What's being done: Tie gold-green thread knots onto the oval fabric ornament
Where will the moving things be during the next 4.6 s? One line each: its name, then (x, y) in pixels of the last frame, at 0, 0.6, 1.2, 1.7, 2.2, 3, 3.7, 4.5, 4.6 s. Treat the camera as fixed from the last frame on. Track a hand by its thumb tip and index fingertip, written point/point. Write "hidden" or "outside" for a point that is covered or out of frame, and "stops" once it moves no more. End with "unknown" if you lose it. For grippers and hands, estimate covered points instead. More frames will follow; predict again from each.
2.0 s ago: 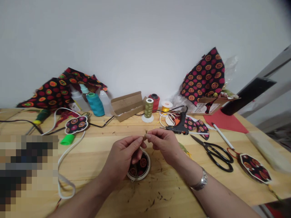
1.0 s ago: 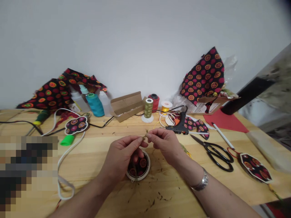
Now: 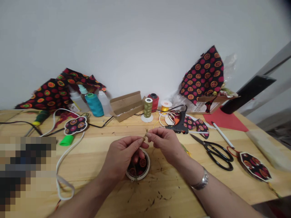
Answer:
gold-green thread: (145, 137) (145, 137) (145, 137) (144, 138) (144, 138) (148, 142) (150, 142) (148, 140) (147, 141)
left hand: (144, 139)/(146, 144) (143, 140)/(146, 144) (143, 139)/(145, 142) (142, 139)/(144, 142) (143, 139)/(145, 145) (150, 153)/(148, 162) (149, 157)/(148, 166) (136, 136)/(138, 131) (140, 138)/(143, 134)
right hand: (147, 135)/(147, 138) (147, 135)/(147, 139) (146, 136)/(146, 139) (146, 136)/(146, 139) (146, 137)/(146, 139) (149, 131)/(151, 138) (154, 128)/(156, 135) (150, 131)/(152, 138) (148, 133)/(150, 139)

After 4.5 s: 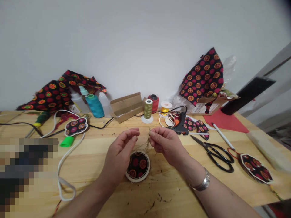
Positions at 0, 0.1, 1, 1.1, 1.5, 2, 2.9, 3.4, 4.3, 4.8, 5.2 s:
left hand: (136, 137)/(138, 133) (140, 139)/(143, 136) (144, 143)/(148, 144) (145, 143)/(149, 145) (143, 142)/(148, 143) (146, 144)/(150, 148) (144, 144)/(148, 145) (145, 142)/(148, 146) (143, 140)/(144, 142) (140, 139)/(142, 144) (143, 139)/(145, 145)
right hand: (150, 132)/(152, 140) (148, 134)/(150, 141) stops

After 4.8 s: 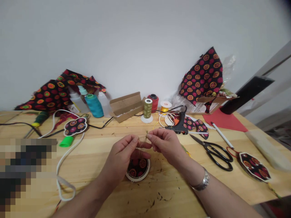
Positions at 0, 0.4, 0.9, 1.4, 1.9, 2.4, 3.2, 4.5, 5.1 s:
gold-green thread: (144, 142) (145, 142) (146, 140) (145, 141) (145, 141) (145, 141) (145, 142) (147, 139) (155, 140)
left hand: (140, 138)/(142, 143) (143, 139)/(145, 145) (145, 141)/(146, 138) (146, 141)/(148, 144) (145, 140)/(147, 144) (143, 140)/(145, 144) (144, 142)/(145, 145) (145, 141)/(148, 144) unknown
right hand: (146, 135)/(148, 140) (146, 135)/(148, 140) (147, 134)/(149, 140) (146, 136)/(148, 141) (146, 136)/(148, 141) (146, 136)/(148, 141) (149, 137)/(152, 142) (150, 134)/(154, 138) (161, 122)/(164, 128)

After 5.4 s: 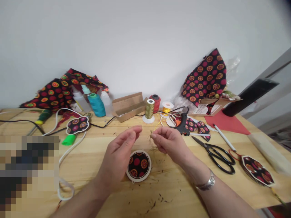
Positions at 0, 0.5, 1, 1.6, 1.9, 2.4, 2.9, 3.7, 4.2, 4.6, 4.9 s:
gold-green thread: (151, 139) (147, 140) (145, 141) stops
left hand: (134, 134)/(139, 131) (145, 142)/(147, 138) (145, 141)/(146, 147) (144, 140)/(145, 146) (143, 139)/(144, 145) (143, 140)/(144, 143) (143, 140)/(144, 143) (143, 140)/(143, 144) (143, 140)/(143, 145) stops
right hand: (151, 134)/(154, 138) (147, 139)/(148, 144) (146, 140)/(148, 143) (149, 133)/(147, 141) (149, 134)/(147, 140) (149, 140)/(149, 144) (149, 141)/(150, 145) (149, 140)/(152, 146) (149, 139)/(150, 143) (148, 142)/(147, 141) (147, 144)/(147, 146)

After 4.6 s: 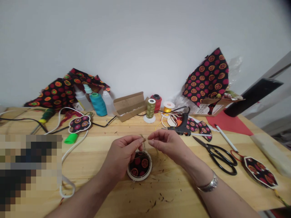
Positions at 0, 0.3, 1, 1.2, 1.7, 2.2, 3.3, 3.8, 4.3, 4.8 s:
left hand: (144, 139)/(144, 146) (144, 140)/(145, 146) (145, 140)/(145, 146) (144, 141)/(145, 145) (145, 140)/(145, 142) stops
right hand: (149, 142)/(149, 141) (148, 144)/(148, 146) (146, 144)/(147, 150) (146, 144)/(147, 149) (146, 145)/(148, 148) (147, 144)/(149, 147) (152, 143)/(154, 144) (153, 142)/(155, 143) (148, 144)/(149, 142) (146, 145)/(145, 147)

